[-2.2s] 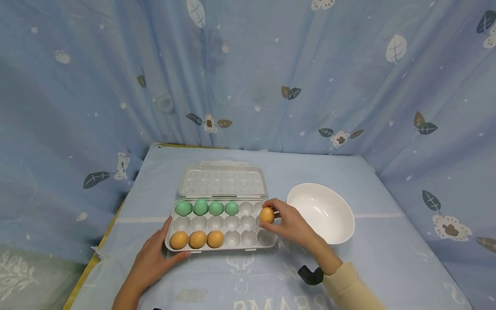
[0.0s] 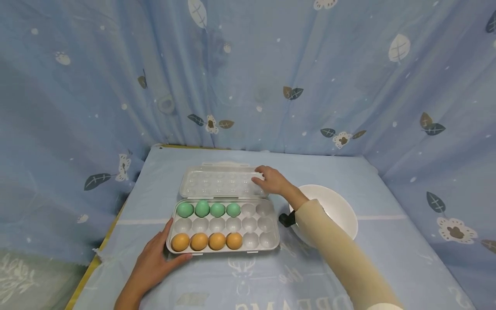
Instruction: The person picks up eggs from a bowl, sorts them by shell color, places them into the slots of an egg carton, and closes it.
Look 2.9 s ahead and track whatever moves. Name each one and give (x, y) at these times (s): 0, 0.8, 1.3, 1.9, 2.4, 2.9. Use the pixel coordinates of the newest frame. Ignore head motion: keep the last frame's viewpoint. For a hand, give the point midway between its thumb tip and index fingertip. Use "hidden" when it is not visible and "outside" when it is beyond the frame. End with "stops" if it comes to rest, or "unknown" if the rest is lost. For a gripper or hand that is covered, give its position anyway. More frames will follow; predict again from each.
white plastic egg carton lid: (224, 183) (225, 182) (226, 175) (220, 208) (221, 220) (223, 222)
left hand: (178, 234) (178, 236) (179, 235) (172, 234) (179, 237) (213, 240)
right hand: (252, 174) (258, 169) (271, 157) (257, 212) (243, 235) (228, 239)

